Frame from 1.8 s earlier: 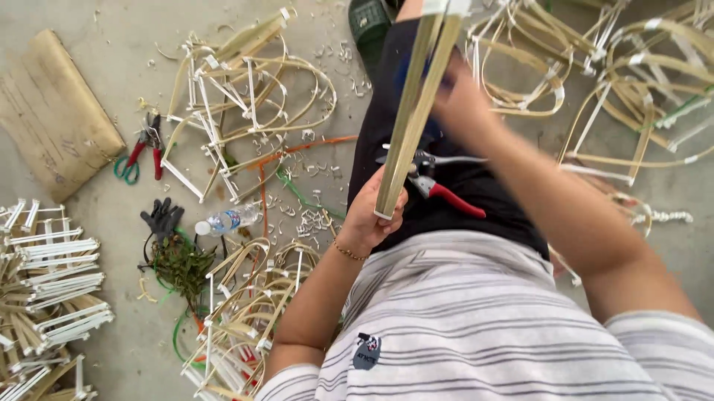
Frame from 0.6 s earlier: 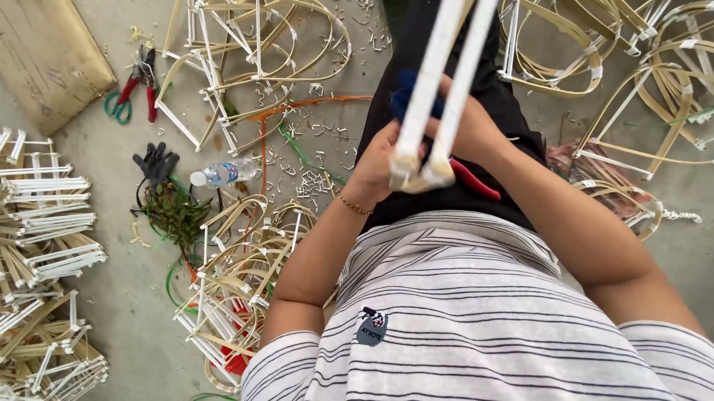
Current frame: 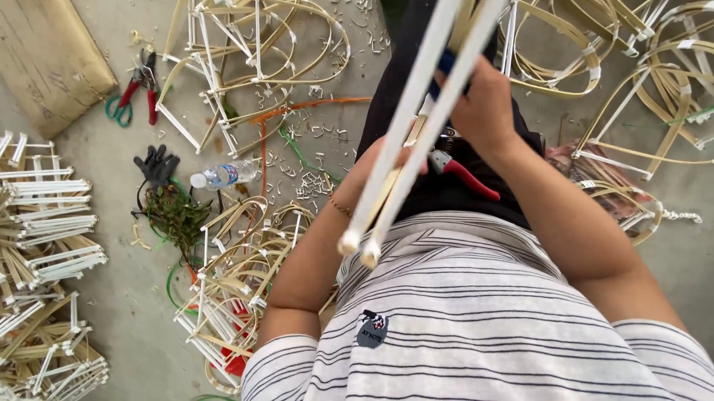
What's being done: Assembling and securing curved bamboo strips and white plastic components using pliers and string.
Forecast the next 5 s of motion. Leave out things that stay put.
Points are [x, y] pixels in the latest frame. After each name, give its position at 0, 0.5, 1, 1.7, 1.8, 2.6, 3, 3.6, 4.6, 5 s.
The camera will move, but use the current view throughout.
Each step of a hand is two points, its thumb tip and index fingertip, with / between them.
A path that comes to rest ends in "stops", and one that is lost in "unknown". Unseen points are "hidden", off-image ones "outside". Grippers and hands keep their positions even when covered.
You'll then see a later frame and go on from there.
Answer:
U-shaped bamboo frame with white crossbars: [418, 128] [434, 133] [417, 138] [405, 109] [431, 114] [437, 92] [470, 105] [455, 87] [418, 86] [436, 97]
blue cloth: [448, 69] [410, 89] [419, 96] [498, 79] [462, 115] [494, 105] [440, 80] [495, 90] [550, 129] [550, 184]
left hand: [419, 144]/[424, 118] [417, 133]/[424, 115] [417, 145]/[421, 113] [412, 117]/[415, 109] [406, 96]/[403, 75] [404, 130]/[421, 115] [421, 142]/[430, 107] [412, 162]/[420, 161] [402, 149]/[422, 130] [406, 141]/[422, 114]
right hand: [435, 71]/[444, 59] [412, 103]/[411, 75] [413, 107]/[421, 70] [502, 63]/[483, 77] [441, 128]/[444, 104] [505, 80]/[503, 44] [440, 83]/[451, 81] [474, 70]/[486, 47] [547, 116]/[545, 116] [542, 145]/[553, 122]

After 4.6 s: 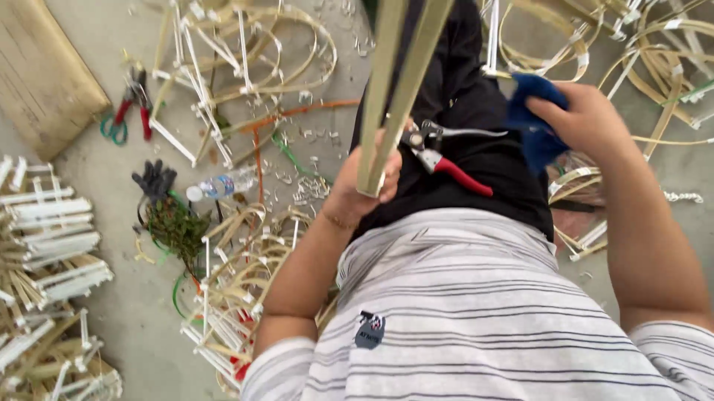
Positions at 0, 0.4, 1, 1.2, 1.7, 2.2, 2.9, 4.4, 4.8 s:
U-shaped bamboo frame with white crossbars: [399, 84] [418, 93] [486, 154] [501, 162] [523, 167] [451, 113] [360, 134] [380, 249] [388, 230]
blue cloth: [535, 117] [546, 177] stops
pruning shears with red and silver handles: [437, 154] [437, 154] [437, 154] [437, 154] [437, 154] [437, 154] [437, 154] [449, 167] [452, 162]
left hand: [389, 147]/[407, 127] [391, 139]/[406, 111] [355, 150]/[321, 137] [370, 161]/[334, 165] [386, 176]/[383, 191] [381, 143]/[367, 115] [291, 64]/[308, 74] [403, 153]/[416, 146] [411, 149]/[419, 146]
right hand: [531, 104]/[531, 103] [529, 133]/[538, 109] [492, 155]/[496, 116] [495, 147]/[495, 118] [498, 145]/[486, 124] [533, 148]/[530, 90] [435, 166]/[432, 113] [474, 213]/[457, 153] [462, 196]/[459, 161]

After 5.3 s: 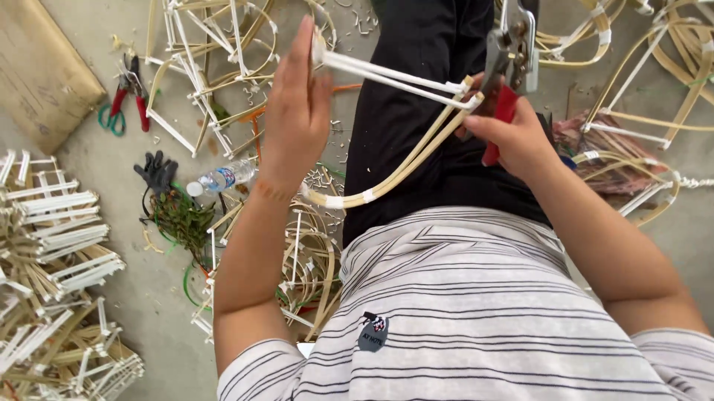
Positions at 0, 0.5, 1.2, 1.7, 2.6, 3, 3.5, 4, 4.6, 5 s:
U-shaped bamboo frame with white crossbars: [379, 128] [393, 207] [397, 210] [411, 217] [397, 193] [375, 65] hidden hidden [411, 118] [507, 109]
blue cloth: [567, 163] [567, 163] [567, 163] [567, 163] [567, 163] [567, 163] [567, 163] [567, 163] [567, 163] [530, 167]
pruning shears with red and silver handles: [509, 67] [511, 86] [487, 131] [488, 158] [478, 125] [510, 139] [475, 176] [420, 197] [390, 194] [390, 194]
left hand: [308, 75]/[295, 30] [427, 120]/[439, 115] [418, 126]/[407, 142] [422, 128]/[415, 155] [425, 128]/[425, 150] [362, 37]/[376, 49] unknown
right hand: [471, 126]/[471, 89] [487, 140]/[484, 93] [496, 166]/[499, 146] [495, 209]/[485, 139] [488, 163]/[495, 148] [490, 175]/[481, 147] [472, 212]/[478, 179] [449, 222]/[444, 187] [540, 160]/[542, 146] [525, 175]/[548, 161]

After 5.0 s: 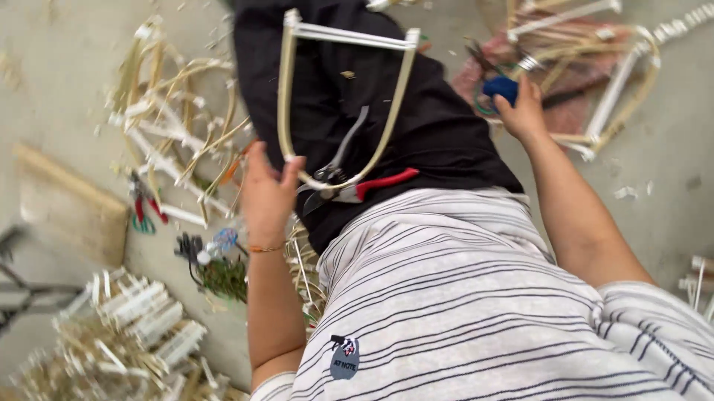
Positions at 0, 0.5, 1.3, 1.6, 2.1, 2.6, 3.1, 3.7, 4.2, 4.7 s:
U-shaped bamboo frame with white crossbars: [340, 100] [309, 103] [288, 110] [162, 150] [98, 138] stops
U-shaped bamboo frame with white crossbars: outside outside outside outside outside outside [368, 112] [375, 118] [362, 118] [211, 111]
blue cloth: [501, 89] [565, 53] [315, 115] [458, 71] hidden hidden hidden [413, 176] stops
left hand: [298, 158]/[261, 142] [299, 169]/[294, 144] [313, 191]/[319, 159] [217, 180]/[212, 168] [254, 168]/[259, 156] [266, 162]/[242, 132] [210, 154]/[205, 129] [235, 216]/[222, 176] [213, 201]/[181, 168] [172, 207]/[162, 181]
right hand: [498, 101]/[517, 75] [564, 37]/[561, 29] [288, 119]/[300, 59] [426, 75]/[439, 55] [403, 39]/[395, 9] outside [318, 168]/[295, 106] [358, 100]/[350, 44] [347, 113]/[338, 56] unknown

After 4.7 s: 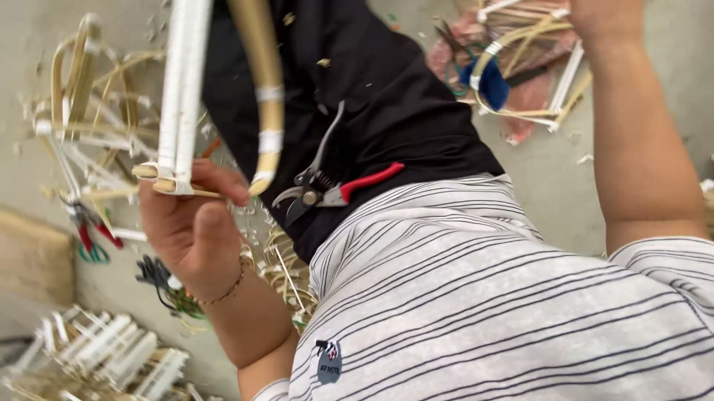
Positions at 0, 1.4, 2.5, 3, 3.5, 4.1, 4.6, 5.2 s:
U-shaped bamboo frame with white crossbars: [218, 100] [340, 76] [250, 75] [288, 168] [361, 109] [328, 86] [231, 183] [260, 244]
blue cloth: [488, 84] [347, 161] [429, 38] [332, 101] [310, 16] [472, 70] [464, 102] [464, 102]
pruning shears with red and silver handles: [329, 186] [329, 186] [329, 186] [329, 186] [329, 186] [329, 186] [329, 186] [427, 85]
left hand: [218, 200]/[202, 172] [364, 183]/[354, 174] [254, 125]/[236, 120] [288, 110]/[293, 87] [334, 124]/[341, 120] [224, 70]/[225, 48] [173, 97]/[185, 66] [252, 145]/[269, 126]

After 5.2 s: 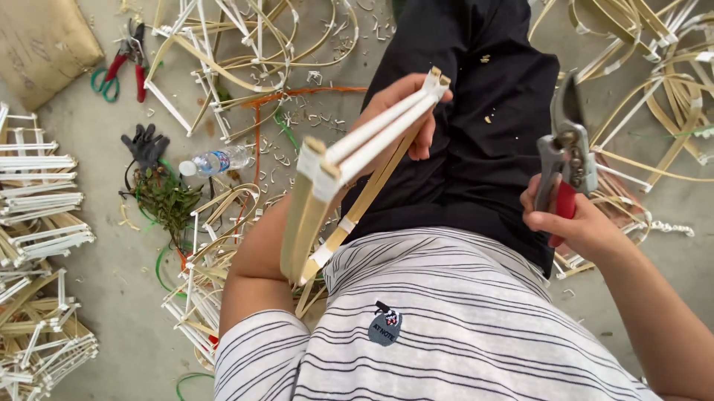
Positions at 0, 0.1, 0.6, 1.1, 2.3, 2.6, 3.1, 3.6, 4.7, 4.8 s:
U-shaped bamboo frame with white crossbars: [351, 178] [368, 194] [397, 260] [415, 249] [416, 211] [407, 217] [397, 218] [402, 229] [389, 197] [384, 161]
pruning shears with red and silver handles: [567, 162] [564, 162] [526, 184] [518, 184] [563, 126] [574, 160] [525, 180] [521, 183] [533, 138] [533, 137]
left hand: [427, 98]/[448, 95] [441, 118]/[459, 115] [454, 156]/[470, 147] [465, 152]/[471, 150] [465, 128]/[469, 128] [465, 133]/[460, 151] [461, 143]/[455, 157] [459, 140]/[452, 163] [447, 128]/[446, 137] [439, 94]/[444, 99]
right hand: [535, 215]/[528, 195] [527, 221]/[530, 196] [523, 243]/[519, 183] [511, 232]/[514, 178] [525, 190]/[543, 133] [533, 218]/[547, 180] [508, 238]/[509, 207] [509, 236]/[519, 168] [512, 186]/[528, 162] [511, 196]/[526, 149]

